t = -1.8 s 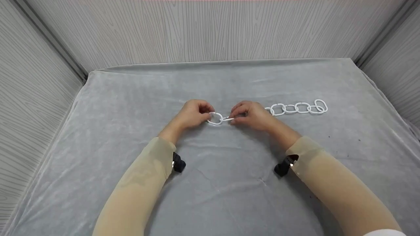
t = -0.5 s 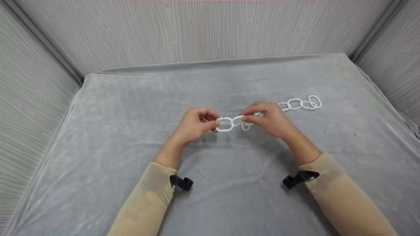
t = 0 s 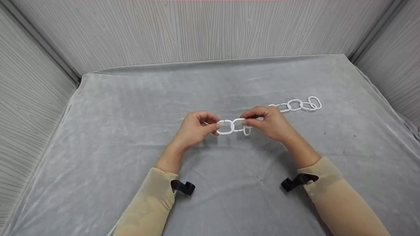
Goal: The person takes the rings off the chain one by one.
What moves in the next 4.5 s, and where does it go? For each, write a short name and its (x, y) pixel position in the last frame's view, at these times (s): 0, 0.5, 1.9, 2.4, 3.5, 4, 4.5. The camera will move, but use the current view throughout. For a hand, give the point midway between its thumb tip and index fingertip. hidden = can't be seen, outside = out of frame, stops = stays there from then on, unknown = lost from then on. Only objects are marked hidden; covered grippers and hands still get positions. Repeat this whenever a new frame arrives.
white plastic ring: (225, 127) (227, 130) (230, 134) (231, 136) (232, 137) stops
left hand: (217, 121) (219, 124) (223, 129) (225, 130) (225, 131) stops

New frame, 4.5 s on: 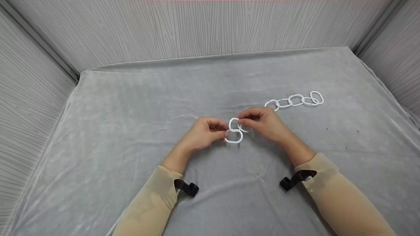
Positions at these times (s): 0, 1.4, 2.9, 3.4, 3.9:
white plastic ring: (234, 136) (232, 135) (202, 111) (188, 106) (179, 106)
white plastic ring: (236, 125) (237, 121) (239, 115) stops
left hand: (227, 130) (226, 129) (195, 106) (181, 101) (173, 102)
right hand: (235, 118) (237, 115) (241, 109) stops

